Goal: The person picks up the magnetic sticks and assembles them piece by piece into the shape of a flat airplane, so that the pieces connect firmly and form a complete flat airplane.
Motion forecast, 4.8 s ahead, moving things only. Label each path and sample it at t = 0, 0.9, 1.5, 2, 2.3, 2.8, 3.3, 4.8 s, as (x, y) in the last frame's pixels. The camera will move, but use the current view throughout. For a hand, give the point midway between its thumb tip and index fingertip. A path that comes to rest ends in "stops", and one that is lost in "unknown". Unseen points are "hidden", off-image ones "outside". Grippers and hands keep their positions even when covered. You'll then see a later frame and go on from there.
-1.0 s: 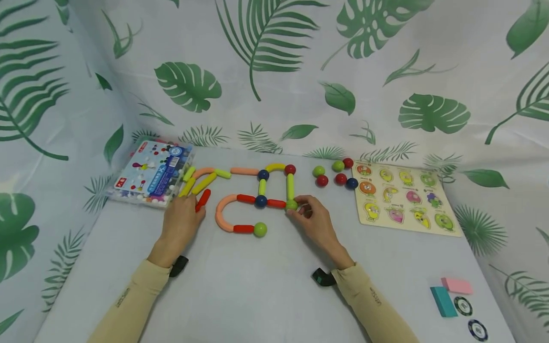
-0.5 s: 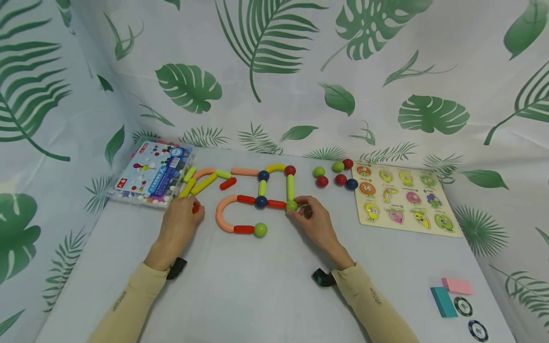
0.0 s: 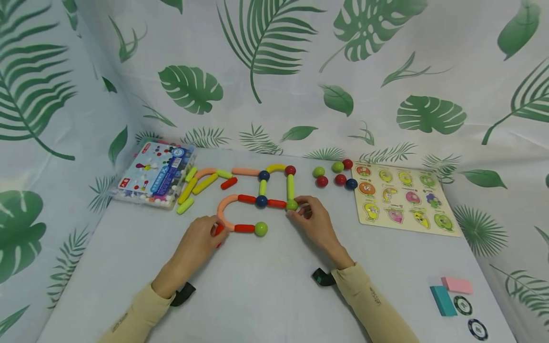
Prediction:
short red magnetic stick: (219, 230) (243, 246) (258, 250) stops
dark blue magnetic ball: (351, 184) (351, 184) (351, 184) (351, 184) (351, 184) (351, 184) (353, 186) (300, 235)
left hand: (236, 230) (251, 251) (267, 251) (267, 250) stops
right hand: (301, 206) (299, 211) (276, 225) (273, 229) (274, 229) (292, 219) (351, 181) (308, 234)

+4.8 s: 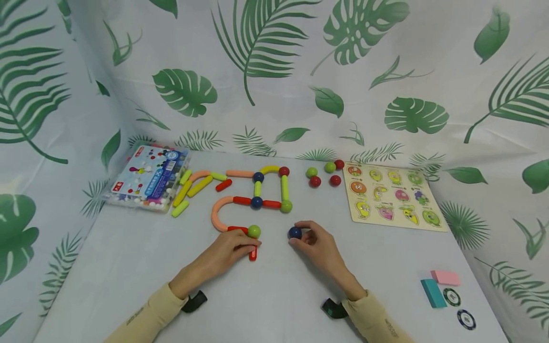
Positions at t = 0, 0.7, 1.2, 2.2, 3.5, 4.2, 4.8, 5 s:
dark blue magnetic ball: (295, 233) (259, 268) (257, 269) stops
long yellow magnetic stick: (200, 186) (200, 186) (200, 186) (200, 186) (200, 186) (200, 186) (209, 185) (211, 185)
left hand: (266, 247) (266, 247) (266, 250) (266, 250) (215, 176) (212, 170) (216, 175) (220, 177)
right hand: (302, 233) (269, 267) (266, 270) stops

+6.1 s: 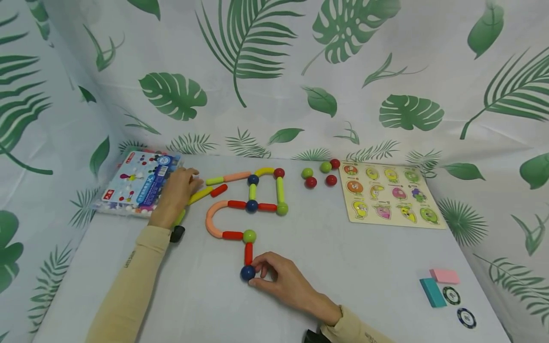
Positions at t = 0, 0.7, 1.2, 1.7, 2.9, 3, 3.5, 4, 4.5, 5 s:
curved peach magnetic stick: hidden (195, 187) (193, 179) hidden (278, 234) (277, 235) (274, 234) (275, 239) (279, 238) (278, 245)
left hand: (210, 179) (200, 193) (200, 184) (222, 187) (278, 231) (270, 230) (252, 250) (259, 273) stops
right hand: (260, 273) (260, 273) (260, 273) (261, 273) (267, 270) (271, 264) (291, 237) (290, 239) (293, 237) (291, 248)

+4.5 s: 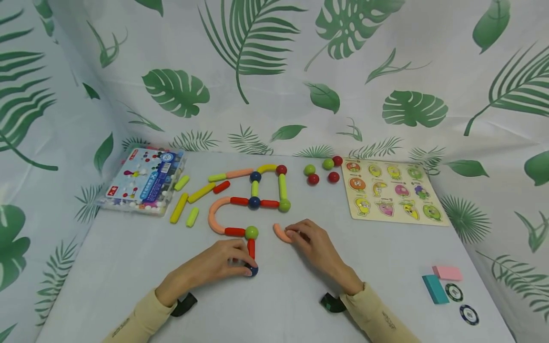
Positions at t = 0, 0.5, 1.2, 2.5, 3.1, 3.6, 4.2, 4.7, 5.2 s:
curved peach magnetic stick: (281, 234) (280, 242) (269, 284) stops
left hand: (263, 271) (262, 270) (262, 270) (262, 270) (261, 271) (262, 271) (266, 276) (272, 283) (271, 281)
right hand: (295, 234) (293, 245) (284, 284) (283, 278) (282, 281) (298, 245) (341, 181) (343, 176) (339, 183)

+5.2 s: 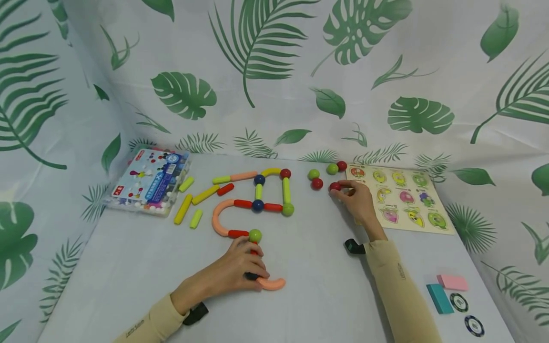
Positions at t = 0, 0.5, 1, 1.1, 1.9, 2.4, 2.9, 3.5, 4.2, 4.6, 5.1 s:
red magnetic ball: (335, 188) (314, 220) (288, 260) (288, 263) (287, 270) stops
long yellow magnetic stick: (183, 210) (183, 210) (183, 210) (183, 210) (183, 210) (183, 210) (183, 210) (185, 207) (196, 203) (261, 213) (284, 241)
left hand: (273, 285) (273, 286) (273, 284) (273, 284) (273, 284) (272, 282) (234, 227) (195, 213) (205, 208) (266, 221) (289, 245)
right hand: (343, 187) (324, 221) (298, 260) (298, 263) (296, 270) (296, 270) (296, 271) (297, 270) (297, 270) (300, 270) (302, 269)

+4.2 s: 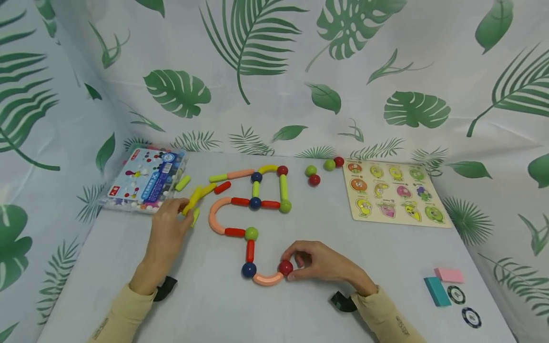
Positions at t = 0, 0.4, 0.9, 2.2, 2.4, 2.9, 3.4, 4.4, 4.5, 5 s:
long yellow magnetic stick: (192, 202) (258, 211) (282, 238) (281, 241) (282, 242) (285, 241) (289, 243) stops
left hand: (202, 207) (263, 218) (286, 242) (284, 283) stops
right hand: (295, 267) (297, 267) (300, 266) (294, 240) (295, 244) (299, 247) (298, 244) (298, 243) (298, 243) (295, 238)

